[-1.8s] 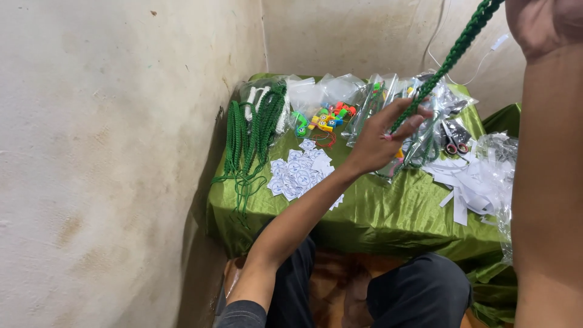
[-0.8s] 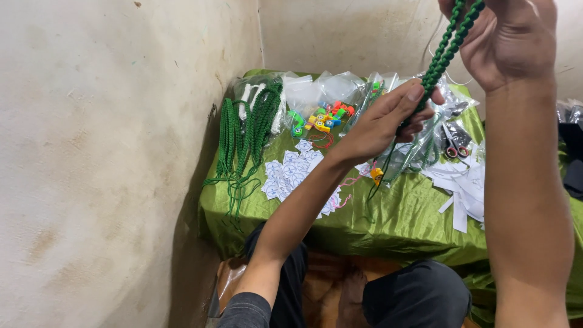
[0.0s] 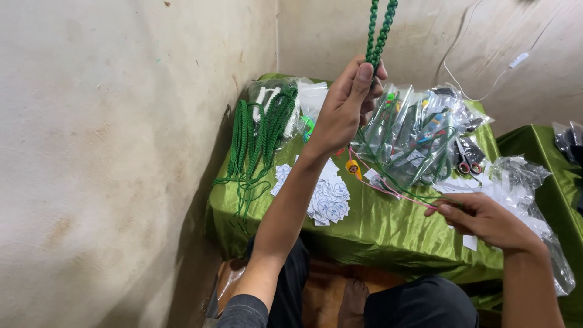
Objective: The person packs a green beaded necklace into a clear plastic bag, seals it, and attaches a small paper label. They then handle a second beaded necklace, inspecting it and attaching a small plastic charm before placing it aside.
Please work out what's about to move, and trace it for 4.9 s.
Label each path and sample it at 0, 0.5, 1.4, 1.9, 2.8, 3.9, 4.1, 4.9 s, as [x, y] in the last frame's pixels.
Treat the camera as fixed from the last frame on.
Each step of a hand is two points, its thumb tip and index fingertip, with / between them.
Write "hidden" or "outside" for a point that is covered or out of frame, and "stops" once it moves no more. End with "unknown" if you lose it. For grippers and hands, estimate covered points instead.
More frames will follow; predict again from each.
green braided lanyard with yellow whistle: [372, 73] [433, 99] [409, 99] [419, 100] [493, 82] [494, 81] [492, 81] [485, 95]
clear plastic bag: hidden hidden hidden hidden [357, 96] [359, 95] [373, 88] [412, 113]
left hand: [367, 70]/[385, 80] [423, 106]/[432, 126] [414, 117]/[417, 133] [415, 129]/[411, 126] [350, 112]/[343, 104] [344, 111]/[342, 111] [353, 87]/[353, 88] [410, 93]/[414, 97]
right hand: [438, 210]/[426, 215] [444, 136]/[444, 131] [438, 109]/[422, 105] [408, 106]/[392, 115] [489, 84]/[481, 96] [490, 83]/[481, 96] [486, 83]/[479, 97] [446, 103]/[460, 77]

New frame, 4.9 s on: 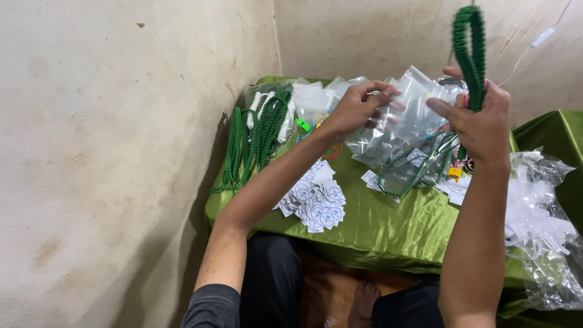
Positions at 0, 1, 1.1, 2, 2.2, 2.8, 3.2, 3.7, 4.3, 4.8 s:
green braided lanyard with yellow whistle: [474, 91] [501, 100] [475, 105] [469, 108] [456, 120] [495, 141] [492, 142] [473, 156] [409, 167] [412, 163]
clear plastic bag: [396, 114] [429, 126] [420, 132] [403, 130] [386, 143] [360, 150] [355, 153] [344, 162] [366, 178] [367, 172]
left hand: [392, 93]/[398, 96] [384, 158]/[391, 116] [401, 158]/[410, 112] [410, 102]/[420, 97] [406, 101]/[412, 93] [378, 142]/[381, 124] [377, 149]/[380, 129] [379, 154]/[381, 141] [400, 158]/[398, 161] [373, 167]/[408, 133]
right hand: [430, 102]/[446, 72] [463, 102]/[467, 108] [441, 114]/[440, 117] [433, 119]/[431, 120] [425, 128]/[423, 130] [510, 145]/[500, 144] [505, 151]/[498, 144] [483, 168]/[477, 156] [433, 165]/[409, 157] [433, 161]/[415, 155]

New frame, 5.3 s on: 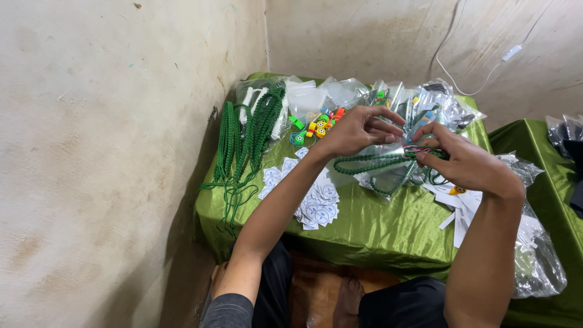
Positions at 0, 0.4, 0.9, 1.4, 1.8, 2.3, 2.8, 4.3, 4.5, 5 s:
green braided lanyard with yellow whistle: [401, 159] [401, 158] [409, 157] [418, 159] [412, 142] [408, 138] [408, 140] [407, 155] [405, 159] [403, 161]
clear plastic bag: [367, 162] [369, 163] [370, 167] [375, 168] [383, 166] [385, 163] [392, 161] [400, 151] [401, 155] [401, 156]
left hand: [392, 144]/[401, 124] [406, 146]/[413, 127] [412, 144]/[415, 141] [414, 139]/[416, 141] [399, 124]/[405, 126] [394, 119]/[397, 119] [404, 122]/[412, 116] [409, 105]/[421, 93] [423, 116]/[432, 104] [421, 112]/[429, 105]
right hand: [419, 157]/[416, 142] [412, 163]/[407, 151] [421, 159]/[411, 153] [419, 144]/[418, 137] [429, 157]/[428, 106] [428, 149]/[432, 124] [438, 119]/[455, 103] [440, 121]/[441, 114] [429, 127]/[421, 123] [472, 122]/[461, 106]

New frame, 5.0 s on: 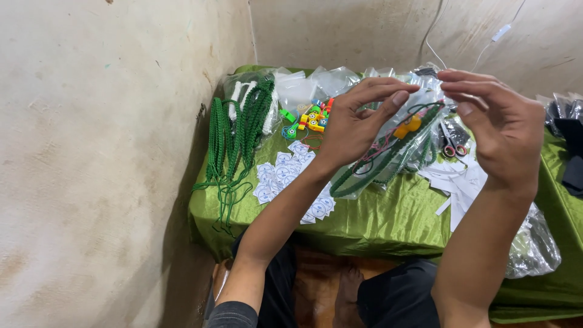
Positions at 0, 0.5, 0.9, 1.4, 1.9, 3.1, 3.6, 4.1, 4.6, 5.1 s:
green braided lanyard with yellow whistle: [390, 150] [335, 115] [334, 127] [323, 114] [327, 111] [334, 120] [330, 112] [354, 129] [343, 139] [343, 151]
clear plastic bag: [387, 146] [336, 112] [334, 122] [323, 113] [329, 107] [334, 116] [332, 108] [354, 125] [343, 135] [343, 147]
bagged green lanyard with blue whistle: [401, 157] [401, 157] [398, 142] [415, 129] [417, 113] [418, 98] stops
bagged green lanyard with yellow whistle: [385, 99] [385, 99] [385, 99] [385, 99] [385, 99] [380, 119] [379, 118] [384, 113] [389, 108] [389, 108]
left hand: [405, 98]/[414, 90] [339, 66]/[346, 53] [331, 67]/[339, 54] [325, 65]/[333, 52] [322, 61]/[331, 50] [332, 68]/[340, 57] [333, 69]/[341, 57] [352, 81]/[364, 70] [346, 157]/[345, 128] [347, 167]/[349, 144]
right hand: [460, 105]/[447, 90] [432, 127]/[442, 125] [413, 140]/[428, 152] [445, 122]/[447, 123] [449, 104]/[454, 106] [397, 120]/[399, 119] [392, 118]/[399, 112] [365, 135]/[365, 113] [384, 111]/[381, 109] [383, 140]/[382, 141]

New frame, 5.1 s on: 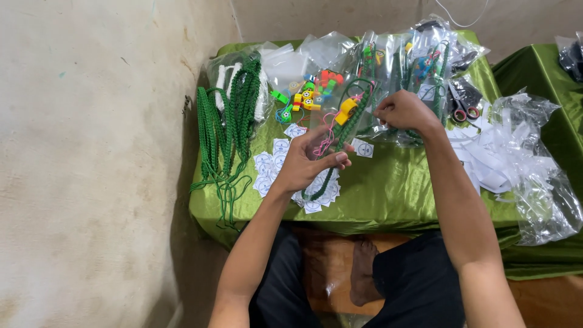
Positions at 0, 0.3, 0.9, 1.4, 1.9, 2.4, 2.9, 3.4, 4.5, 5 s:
green braided lanyard with yellow whistle: [337, 138] [327, 137] [341, 153] [362, 180] [368, 187] [369, 188] [363, 186] [376, 164] [413, 98] [438, 87]
clear plastic bag: [337, 134] [326, 132] [339, 150] [365, 175] [372, 180] [374, 181] [366, 180] [378, 162] [416, 96] [440, 86]
small white paper label: [365, 149] [365, 149] [360, 156] [414, 112] [418, 129] [405, 138] [375, 158] hidden [380, 163] [418, 141]
left hand: [343, 156]/[343, 129] [335, 153]/[333, 123] [350, 169]/[350, 129] [366, 200]/[379, 161] [372, 216]/[387, 169] [375, 215]/[388, 167] [375, 204]/[383, 160] [374, 207]/[382, 161] [380, 179]/[384, 149] [364, 116]/[357, 108]
right hand: [382, 115]/[380, 116] [382, 135]/[384, 132] [368, 157]/[373, 148] [434, 111]/[433, 98] [429, 120]/[430, 99] [414, 128]/[415, 114] [387, 143]/[387, 125] [395, 135]/[398, 130] [415, 105]/[418, 82] [444, 82]/[453, 68]

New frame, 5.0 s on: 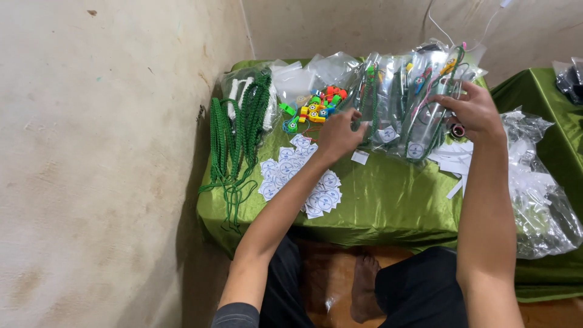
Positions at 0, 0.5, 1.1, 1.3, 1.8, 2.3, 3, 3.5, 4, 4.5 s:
green braided lanyard with yellow whistle: [435, 102] [432, 96] [433, 93] [423, 87] [376, 92] [374, 91] [369, 89] stops
clear plastic bag: [435, 100] [433, 92] [435, 89] [425, 82] [376, 91] [374, 89] [370, 87] stops
bagged green lanyard with green whistle: [362, 93] [371, 86] [361, 60] [340, 62] [314, 96] [337, 123] [317, 150] [326, 150] [329, 153] [325, 157]
small white paper label: [415, 150] [413, 143] [414, 142] [398, 135] [371, 130] [369, 130] stops
small white paper label: [360, 157] [360, 157] [360, 157] [360, 157] [360, 157] [360, 157] [360, 157] [358, 157] [366, 139] [380, 132]
left hand: [365, 126]/[359, 119] [362, 113]/[361, 111] [339, 83]/[338, 75] [321, 93]/[315, 82] [308, 131]/[295, 119] [334, 150]/[316, 130] [331, 174]/[328, 129] [337, 180]/[337, 135] [340, 184]/[340, 138] [341, 181]/[343, 141]
right hand: [439, 97]/[448, 85] [438, 88]/[440, 73] [441, 86]/[442, 69] [429, 79]/[430, 63] [376, 84]/[392, 70] [352, 124]/[353, 104] [365, 149]/[365, 143] [362, 166]/[365, 154] [369, 142]/[371, 140] [380, 128]/[378, 126]

